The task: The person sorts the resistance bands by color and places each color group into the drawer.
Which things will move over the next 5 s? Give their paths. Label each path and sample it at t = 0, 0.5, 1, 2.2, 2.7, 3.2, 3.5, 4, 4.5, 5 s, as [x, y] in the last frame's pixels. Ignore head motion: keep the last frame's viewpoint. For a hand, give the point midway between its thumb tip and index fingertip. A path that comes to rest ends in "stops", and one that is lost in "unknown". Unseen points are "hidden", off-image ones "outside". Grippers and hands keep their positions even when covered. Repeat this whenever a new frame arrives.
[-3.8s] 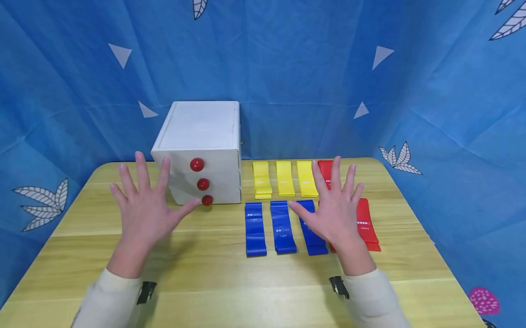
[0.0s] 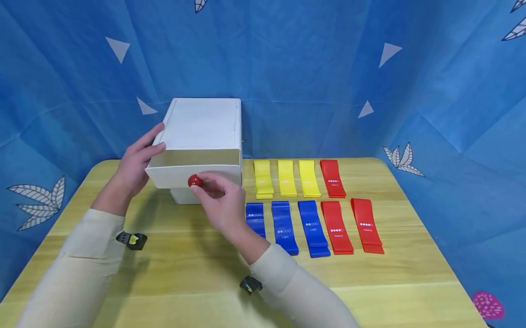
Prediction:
white drawer with red knob: [195, 174] [193, 182] [192, 192] [190, 213] stops
right hand: [196, 180] [196, 191] [194, 203] [192, 225] [203, 232] [228, 238] [243, 227] [253, 201] [250, 198] [254, 203]

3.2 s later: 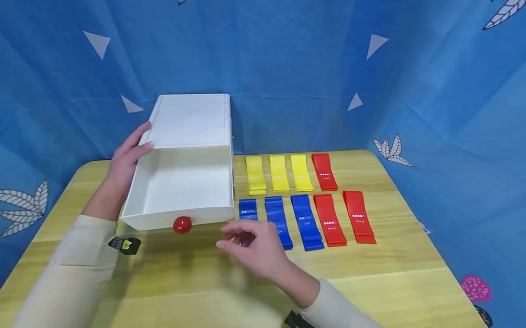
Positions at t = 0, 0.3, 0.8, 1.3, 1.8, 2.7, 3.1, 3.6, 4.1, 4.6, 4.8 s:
blue resistance band: [248, 213] [248, 213] [248, 213] [248, 213] [248, 213] [248, 213] [247, 227] [247, 223] [249, 220] [255, 187] [256, 180]
right hand: [221, 237] [236, 226] [246, 199] [243, 195] [247, 200] [248, 201] [251, 204] [251, 205] [255, 202] [262, 182] [266, 170]

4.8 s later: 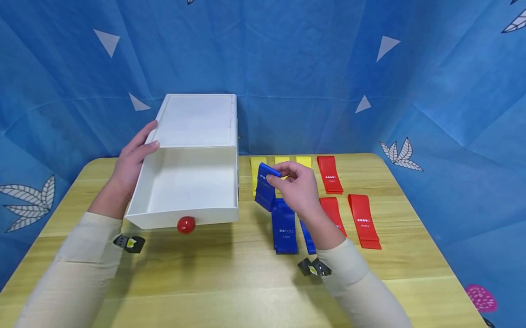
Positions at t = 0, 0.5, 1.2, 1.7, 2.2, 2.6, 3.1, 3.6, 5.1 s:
blue resistance band: [266, 187] [264, 152] [167, 174] [168, 188] [199, 186] [203, 188] stops
right hand: [272, 172] [269, 136] [172, 148] [172, 167] [203, 163] [210, 165] [222, 163] [233, 159] [287, 200]

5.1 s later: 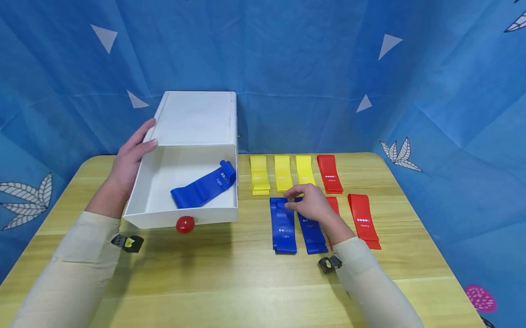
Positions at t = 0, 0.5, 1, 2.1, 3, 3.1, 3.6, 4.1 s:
blue resistance band: [283, 226] [283, 226] [283, 226] [282, 226] [271, 205] [271, 196] [283, 172] [268, 148]
right hand: [286, 200] [286, 203] [280, 198] [282, 204] [284, 189] [286, 184] [301, 154] [288, 126]

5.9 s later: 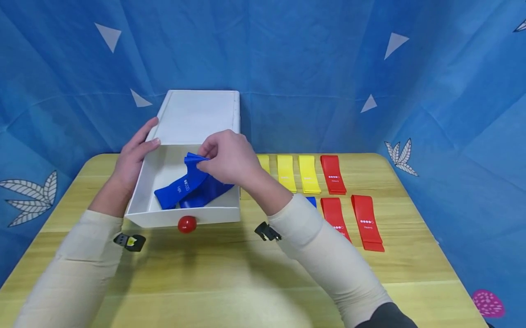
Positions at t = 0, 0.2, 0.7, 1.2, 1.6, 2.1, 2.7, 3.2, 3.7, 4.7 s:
blue resistance band: [311, 201] [311, 201] [311, 201] [311, 201] [311, 201] [311, 201] [311, 201] [311, 201] [311, 201] [315, 230]
right hand: [201, 162] [206, 165] [215, 166] [220, 166] [232, 163] [274, 161] [300, 178] [308, 191] [309, 195] [311, 203]

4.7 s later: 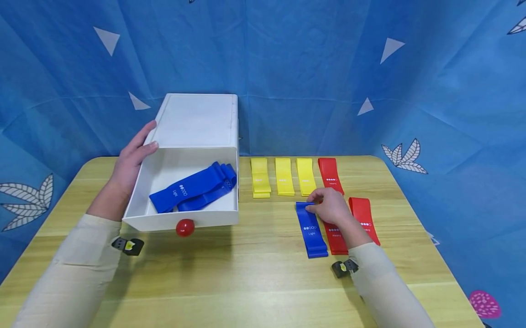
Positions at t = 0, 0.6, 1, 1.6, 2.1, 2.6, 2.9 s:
blue resistance band: [311, 230] [312, 229] [309, 222] [296, 190] [283, 173] [276, 147] hidden
right hand: [309, 205] [312, 205] [316, 200] [312, 180] [308, 158] [301, 130] unknown

